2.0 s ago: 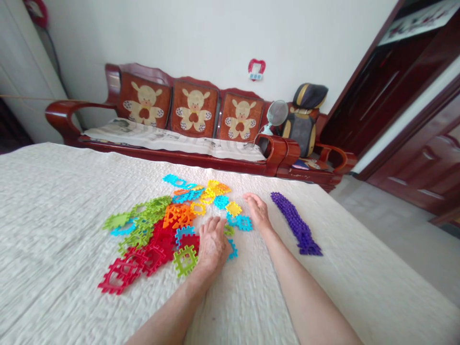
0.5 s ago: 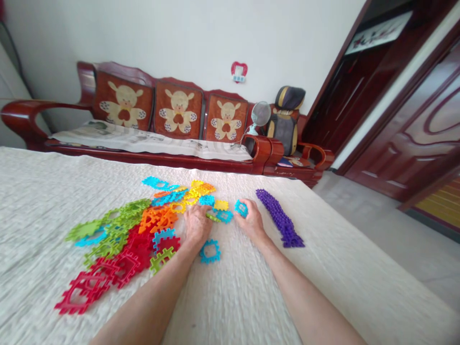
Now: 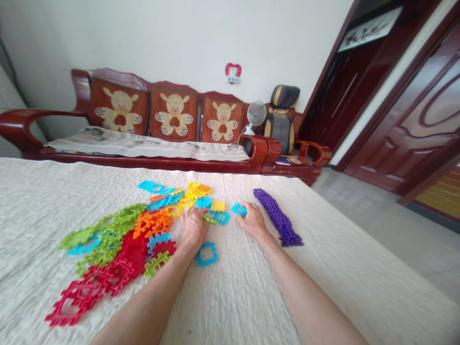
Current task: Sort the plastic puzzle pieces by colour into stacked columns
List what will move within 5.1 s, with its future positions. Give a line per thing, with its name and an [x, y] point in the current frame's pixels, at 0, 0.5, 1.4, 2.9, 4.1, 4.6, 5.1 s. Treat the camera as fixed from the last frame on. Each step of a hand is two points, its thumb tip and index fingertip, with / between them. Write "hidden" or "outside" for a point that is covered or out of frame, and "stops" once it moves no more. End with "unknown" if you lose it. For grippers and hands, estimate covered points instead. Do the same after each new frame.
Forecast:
blue square piece with cutout: [239, 209] [243, 195] [242, 193] [242, 193] [242, 193] hidden hidden
blue square piece with cutout: [221, 218] [221, 218] [221, 218] [241, 206] [244, 204] [243, 194] [241, 194]
right hand: [240, 215]/[239, 205] [241, 198]/[244, 192] [234, 201]/[234, 207] [244, 212]/[243, 201] [245, 209]/[241, 198] [246, 197]/[241, 189] [227, 209]/[219, 206]

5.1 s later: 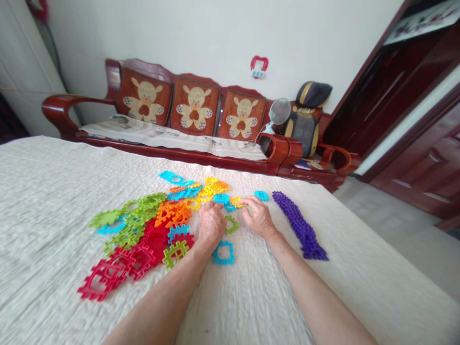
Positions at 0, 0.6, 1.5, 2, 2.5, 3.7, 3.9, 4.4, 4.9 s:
blue square frame piece: hidden hidden [240, 220] [259, 215] [261, 217] hidden hidden hidden hidden
solid blue square piece: [221, 199] [221, 199] [233, 212] [242, 224] [242, 224] [242, 224] [243, 224] [252, 214] [252, 216]
left hand: [216, 212]/[224, 209] [218, 213]/[219, 201] [219, 210]/[225, 205] stops
right hand: [246, 210]/[238, 205] [232, 212]/[225, 202] [246, 221]/[235, 215] [263, 220]/[257, 211] [267, 226]/[255, 216] [250, 221]/[245, 208] [242, 237]/[237, 216] [253, 220]/[250, 204] [254, 224]/[254, 200]

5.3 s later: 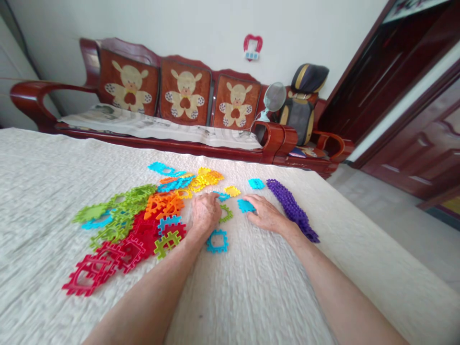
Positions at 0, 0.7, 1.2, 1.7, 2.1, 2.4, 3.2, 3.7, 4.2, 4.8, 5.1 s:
solid blue square piece: [246, 206] [256, 183] stops
blue square piece with small hole: [157, 167] [157, 167] [157, 167] [157, 167] [157, 167] [157, 167] [165, 168] [169, 168] [176, 165] [181, 163] [203, 193]
left hand: [214, 200]/[218, 197] [214, 201]/[218, 198] [214, 202]/[218, 198] [214, 201]/[219, 197] [215, 201]/[220, 197] [211, 198]/[218, 191] [166, 166]/[164, 158] [167, 171]/[164, 162] [175, 167]/[179, 160] [180, 167]/[184, 163] [194, 170]/[194, 162]
right hand: [252, 213]/[240, 199] [262, 186]/[254, 176] [261, 189]/[255, 180] [253, 198]/[245, 188] [252, 217]/[247, 209] [255, 215]/[250, 209] [254, 215]/[248, 210] [253, 215]/[248, 211] [241, 220]/[234, 211] [225, 230]/[219, 222] [224, 230]/[219, 222]

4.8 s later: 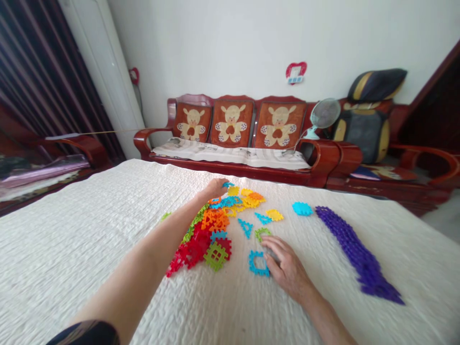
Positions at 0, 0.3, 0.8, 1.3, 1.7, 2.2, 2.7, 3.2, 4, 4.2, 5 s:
blue square piece with small hole: [228, 185] [246, 214] [246, 214] [246, 214] hidden hidden hidden hidden hidden hidden hidden
blue toothed piece: [224, 203] [224, 203] [234, 201] [244, 198] [256, 218] [251, 220] hidden hidden hidden hidden hidden
blue piece with round hole: [173, 225] [173, 225] [173, 225] [173, 225] [173, 225] [177, 224] [178, 225] [207, 218] [243, 236] stops
left hand: [227, 188]/[230, 185] [238, 192]/[238, 184] [234, 205]/[235, 198] [235, 204]/[239, 200] [252, 217]/[255, 212] [174, 219]/[179, 216] [171, 229]/[180, 227] [199, 220]/[205, 221] [195, 222]/[199, 218] [183, 217]/[187, 216] [176, 223]/[184, 221]
right hand: [267, 254]/[261, 244] [266, 253]/[260, 245] [267, 253]/[261, 244] [266, 254]/[261, 245] [266, 253]/[261, 245] [269, 250]/[265, 240] [274, 257]/[270, 244] stops

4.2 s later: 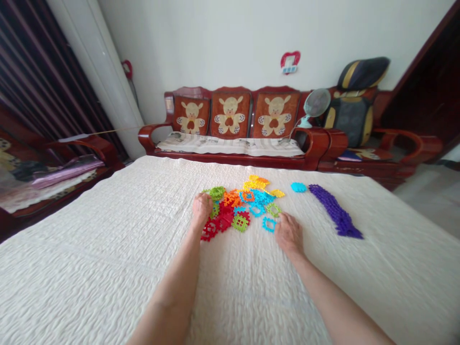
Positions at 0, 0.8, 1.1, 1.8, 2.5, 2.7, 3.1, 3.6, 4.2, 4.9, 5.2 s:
blue square toothed piece: [239, 210] [239, 210] [239, 210] [239, 210] hidden hidden hidden [234, 205] [235, 209] [269, 213] [269, 213]
left hand: [209, 199]/[211, 199] [205, 204]/[210, 203] [219, 207]/[216, 208] [216, 208]/[216, 211] [249, 199]/[248, 203] [255, 196]/[255, 194] [248, 220]/[245, 207] [239, 211]/[238, 210] [238, 200]/[235, 202] [249, 201]/[251, 189] [250, 201]/[251, 193]

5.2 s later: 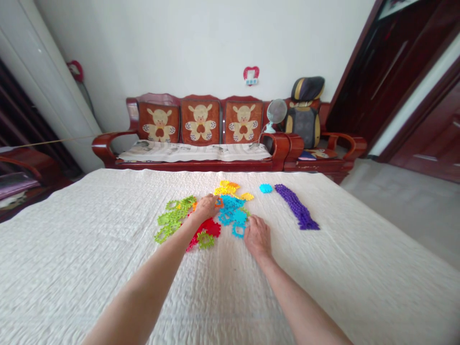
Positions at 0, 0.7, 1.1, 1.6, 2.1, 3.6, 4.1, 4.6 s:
green window-pattern piece: [206, 241] [200, 238] [189, 226] [196, 224] stops
orange square frame piece: [218, 204] [227, 206] [227, 206] [229, 205] [208, 196] hidden hidden hidden
blue ring piece: hidden hidden hidden hidden hidden [246, 201] [268, 198] [267, 200]
left hand: [219, 207]/[221, 199] [215, 238]/[216, 228] [209, 220]/[208, 214] [228, 213]/[233, 205] [214, 203]/[219, 194] [228, 204]/[231, 201] stops
right hand: [251, 226]/[247, 218] [250, 225]/[248, 219] [251, 226]/[248, 219] [251, 226]/[248, 218] [251, 226]/[247, 218] [254, 205]/[250, 203] [274, 197]/[271, 194] [265, 203]/[270, 198]

